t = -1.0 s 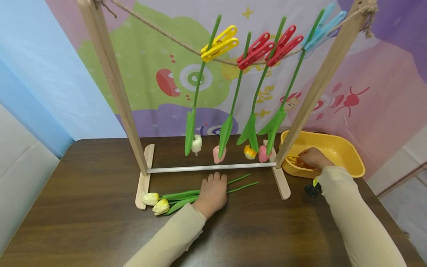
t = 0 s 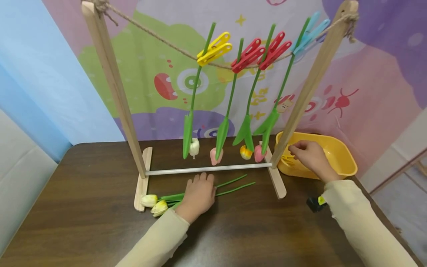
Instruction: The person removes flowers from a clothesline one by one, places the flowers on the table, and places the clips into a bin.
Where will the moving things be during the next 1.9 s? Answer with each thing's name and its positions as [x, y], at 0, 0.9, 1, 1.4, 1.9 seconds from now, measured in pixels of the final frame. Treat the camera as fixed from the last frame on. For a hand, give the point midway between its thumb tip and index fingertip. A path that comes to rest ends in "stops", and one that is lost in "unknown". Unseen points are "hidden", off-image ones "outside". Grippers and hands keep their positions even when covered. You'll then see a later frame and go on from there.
left hand: [211, 184] [190, 171] [188, 167] [178, 146] unknown
right hand: [284, 148] [259, 156] [257, 153] [249, 124] unknown

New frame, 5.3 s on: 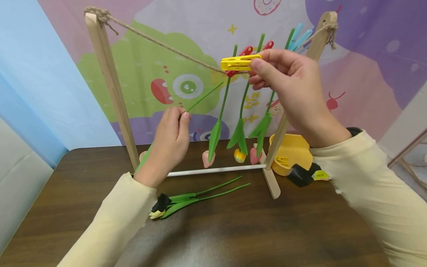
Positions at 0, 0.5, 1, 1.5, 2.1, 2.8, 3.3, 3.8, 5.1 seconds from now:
white tulip: [191, 108] [187, 132] [182, 155] [174, 177] [176, 196] [176, 204] [180, 207] [182, 206] [181, 204]
yellow clothespin: [240, 64] [253, 83] [260, 100] [267, 115] [279, 132] [295, 142] [291, 143] [287, 145] [281, 154]
left hand: [188, 118] [194, 135] [201, 155] [204, 174] [209, 192] [210, 201] [213, 204] [214, 206] [212, 209]
right hand: [249, 66] [258, 86] [265, 102] [272, 115] [282, 132] [297, 143] [292, 143] [287, 144] [276, 153]

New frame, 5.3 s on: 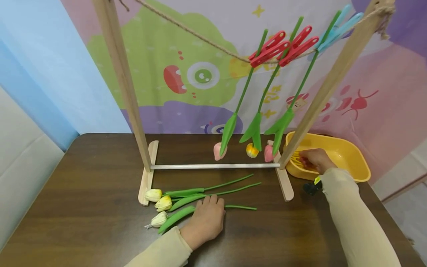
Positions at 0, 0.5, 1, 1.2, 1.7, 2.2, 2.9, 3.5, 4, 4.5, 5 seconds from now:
pale pink tulip: [236, 114] [236, 114] [236, 114] [236, 114] [236, 114] [236, 114] [236, 114] [236, 114] [236, 114] [240, 103] [241, 103]
left hand: [220, 207] [220, 204] [219, 204] [219, 203] [218, 203] [217, 195] [218, 157] [224, 118] [235, 105] [241, 97] [243, 99]
right hand: [291, 154] [291, 154] [297, 148] [299, 146] [299, 147] [289, 145] [283, 116] [288, 60] [277, 41] [275, 34] [273, 41]

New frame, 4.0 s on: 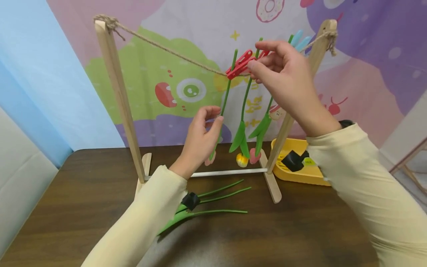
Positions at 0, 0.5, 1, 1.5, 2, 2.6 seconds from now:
left hand: [219, 113] [224, 107] [226, 108] [226, 109] [228, 105] unknown

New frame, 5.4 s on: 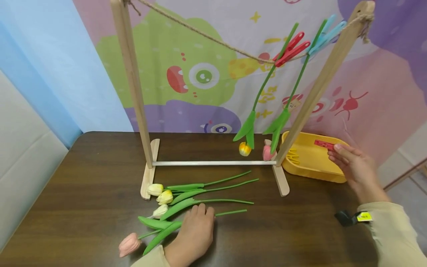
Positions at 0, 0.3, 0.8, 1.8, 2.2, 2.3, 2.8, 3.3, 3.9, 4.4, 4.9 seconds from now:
pale pink tulip: [180, 224] [183, 222] [184, 222] [186, 216] stops
red clothespin: [325, 145] [322, 147] [315, 149] [298, 147] [298, 150] [298, 150] [297, 150] [296, 151] [294, 148] stops
left hand: [210, 214] [212, 214] [210, 215] [211, 217] [211, 217] [211, 217] [210, 217] [212, 216] [210, 216] [212, 207] [213, 195]
right hand: [326, 144] [324, 146] [317, 148] [291, 143] [289, 143] [288, 144] [287, 145] [286, 145] [293, 143] [298, 144] [284, 161]

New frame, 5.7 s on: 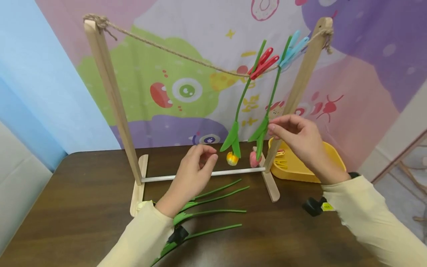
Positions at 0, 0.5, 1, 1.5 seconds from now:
left hand: [214, 154] [223, 127] [233, 98] unknown
right hand: [265, 126] [273, 72] [266, 56] unknown

